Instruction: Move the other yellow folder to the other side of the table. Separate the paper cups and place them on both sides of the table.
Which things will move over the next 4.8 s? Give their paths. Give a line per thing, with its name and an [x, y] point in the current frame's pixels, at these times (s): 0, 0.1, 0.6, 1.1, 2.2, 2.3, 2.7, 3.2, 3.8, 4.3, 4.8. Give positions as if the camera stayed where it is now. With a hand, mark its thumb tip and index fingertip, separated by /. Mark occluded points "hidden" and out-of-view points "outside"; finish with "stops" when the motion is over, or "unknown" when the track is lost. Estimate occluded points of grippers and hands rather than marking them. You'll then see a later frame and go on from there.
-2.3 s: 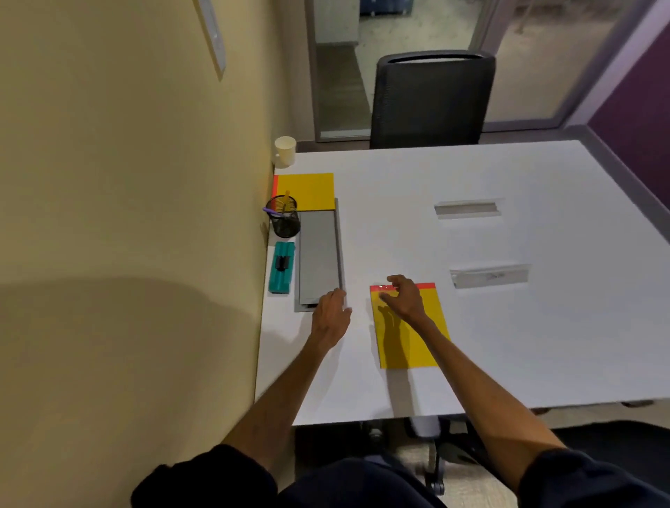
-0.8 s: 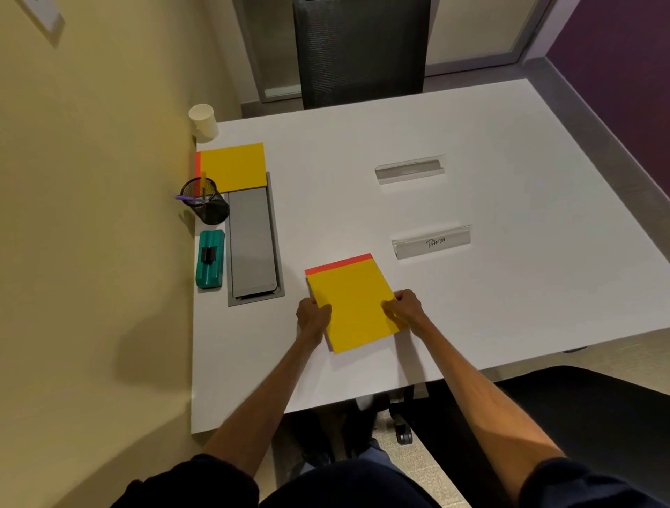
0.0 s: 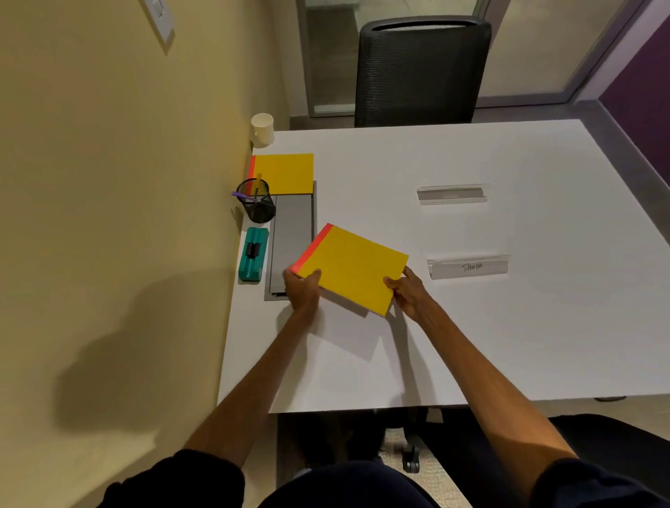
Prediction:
yellow folder with red spine: [351, 268] [346, 276] [301, 315] [276, 324] [256, 318] [255, 318] [253, 319] [254, 321] [274, 333] stops
left hand: [319, 273]/[305, 268] [309, 276]/[291, 264] [297, 324]/[266, 306] [279, 349]/[248, 319] [275, 356]/[261, 318] [275, 356]/[260, 317] [275, 352]/[260, 316] [281, 331]/[275, 304] [347, 296]/[338, 272] [405, 284]/[397, 262] [485, 316]/[480, 285]
right hand: [385, 284]/[389, 269] [381, 287]/[386, 270] [335, 312]/[340, 290] [299, 345]/[325, 292] [284, 360]/[291, 309] [282, 358]/[290, 308] [281, 352]/[290, 308] [299, 325]/[310, 297] [373, 283]/[384, 266] [440, 279]/[456, 267] [552, 320]/[578, 315]

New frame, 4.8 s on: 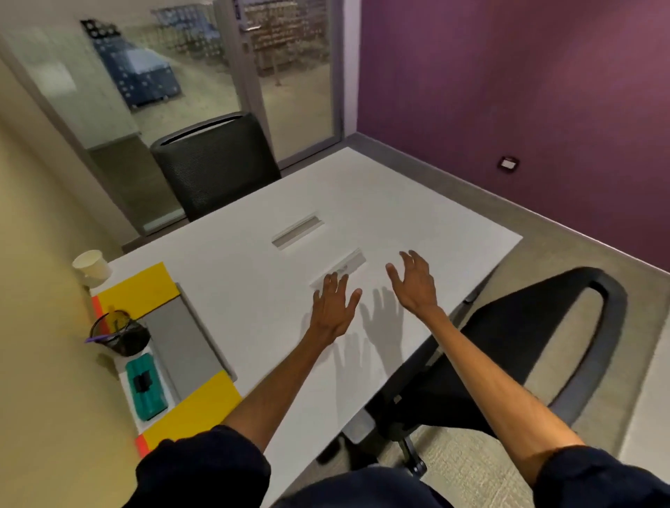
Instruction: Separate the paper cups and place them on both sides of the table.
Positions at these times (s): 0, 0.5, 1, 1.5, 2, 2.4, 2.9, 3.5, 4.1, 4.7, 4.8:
left hand: [356, 291]/[343, 275] [473, 285]/[460, 264] [665, 287]/[641, 258] outside outside outside [627, 169]/[608, 159] [557, 131]/[542, 125] [483, 104]/[472, 104] [433, 86]/[417, 84] [426, 83]/[409, 82]
right hand: [391, 266]/[403, 254] [508, 269]/[519, 260] outside outside outside outside [661, 160]/[662, 161] [573, 124]/[568, 127] [496, 100]/[491, 102] [436, 83]/[430, 84] [428, 79]/[422, 80]

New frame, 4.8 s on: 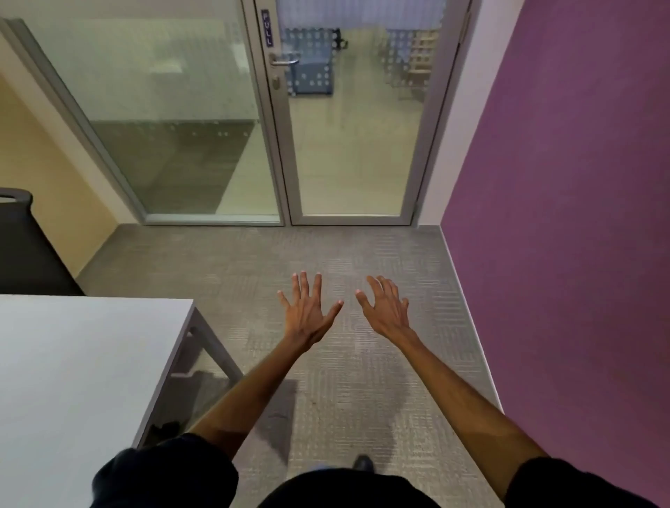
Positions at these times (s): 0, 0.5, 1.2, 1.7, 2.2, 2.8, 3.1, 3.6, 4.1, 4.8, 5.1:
left hand: [341, 299]/[316, 273] [304, 241]/[279, 228] [228, 181]/[205, 179] [178, 145]/[156, 147] [130, 149]/[108, 154] [11, 150]/outside outside outside outside outside outside
right hand: [360, 292]/[370, 278] [319, 230]/[326, 222] [239, 171]/[244, 167] [189, 138]/[192, 134] [136, 142]/[138, 139] [25, 146]/[24, 145] outside outside outside outside outside

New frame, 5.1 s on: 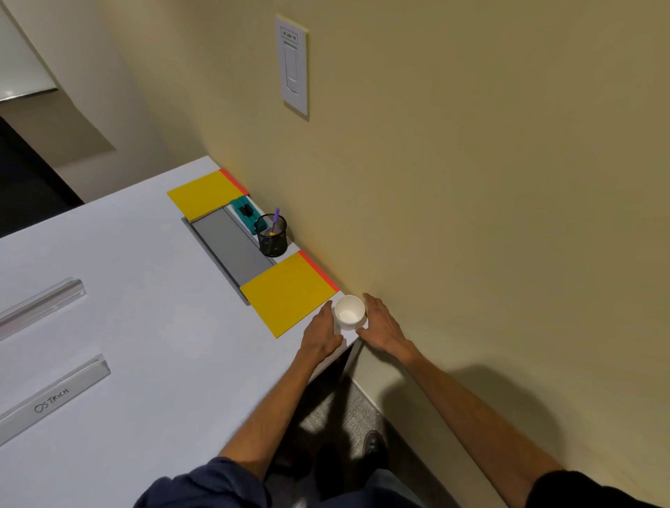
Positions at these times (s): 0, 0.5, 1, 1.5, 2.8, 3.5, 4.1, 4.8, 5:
white paper cup: [350, 310] [345, 308] [310, 292] [252, 318] outside outside outside outside outside
white paper cup: [349, 316] [343, 313] [305, 301] [243, 336] outside outside outside outside outside
left hand: [344, 338]/[330, 303] [346, 323]/[335, 300] [322, 309]/[296, 286] [269, 347]/[234, 328] outside outside outside outside outside
right hand: [360, 329]/[367, 295] [346, 324]/[350, 293] [309, 303]/[313, 282] [253, 323]/[253, 307] outside outside outside outside outside

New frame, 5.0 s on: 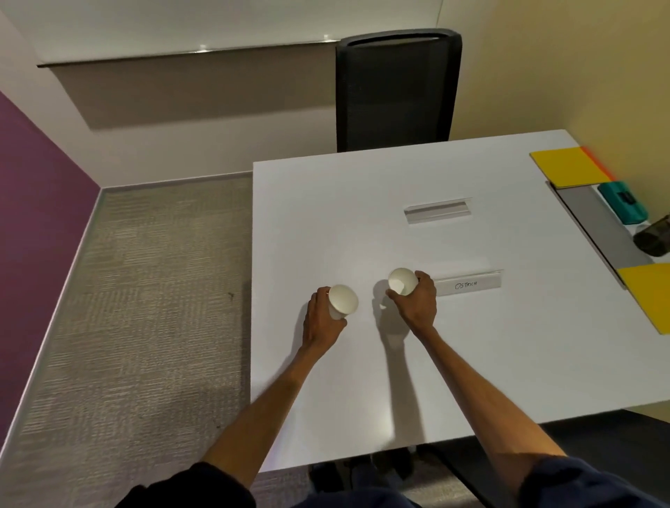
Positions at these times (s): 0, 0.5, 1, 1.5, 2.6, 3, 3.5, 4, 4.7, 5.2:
white paper cup: [341, 301] [349, 297] [345, 288] [261, 300] [19, 355] [47, 252] [116, 165] [182, 98] [272, 93] [313, 109]
left hand: [347, 321]/[332, 293] [354, 315]/[340, 289] [355, 306]/[334, 279] [275, 319]/[252, 288] [19, 379]/outside [43, 266]/[28, 244] [108, 175]/[103, 157] [172, 104]/[173, 91] [256, 93]/[265, 87] [295, 104]/[312, 99]
right hand: [389, 292]/[418, 274] [386, 295]/[417, 277] [372, 270]/[387, 260] [267, 291]/[276, 277] [0, 359]/[1, 337] [40, 248]/[45, 234] [110, 160]/[116, 150] [176, 91]/[186, 86] [267, 82]/[277, 81] [311, 95]/[324, 100]

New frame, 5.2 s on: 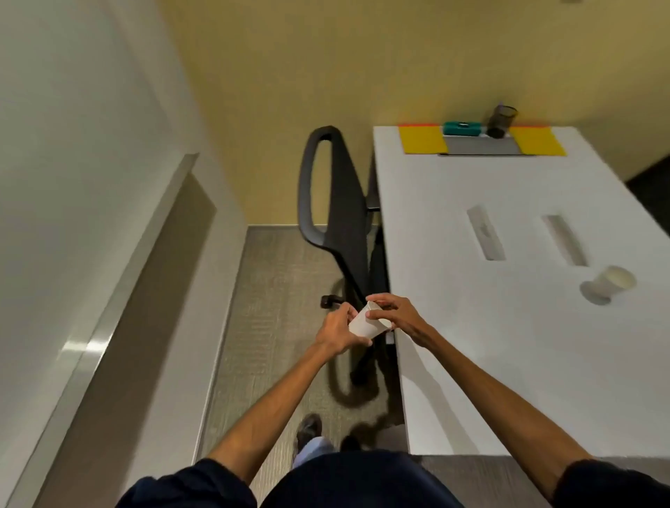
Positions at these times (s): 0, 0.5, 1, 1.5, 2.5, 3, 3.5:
white paper cup: [370, 322] [407, 299] [448, 295] [502, 270] [518, 267] stops
left hand: [372, 344]/[356, 318] [399, 314]/[397, 291] [436, 305]/[438, 282] [473, 269]/[478, 256] [471, 285]/[479, 260] [462, 281]/[475, 254] [478, 266]/[481, 244]
right hand: [369, 315]/[369, 300] [407, 294]/[413, 282] [438, 300]/[458, 280] [486, 268]/[518, 260] [505, 257]/[535, 256] [498, 258]/[544, 261] [521, 256]/[555, 269]

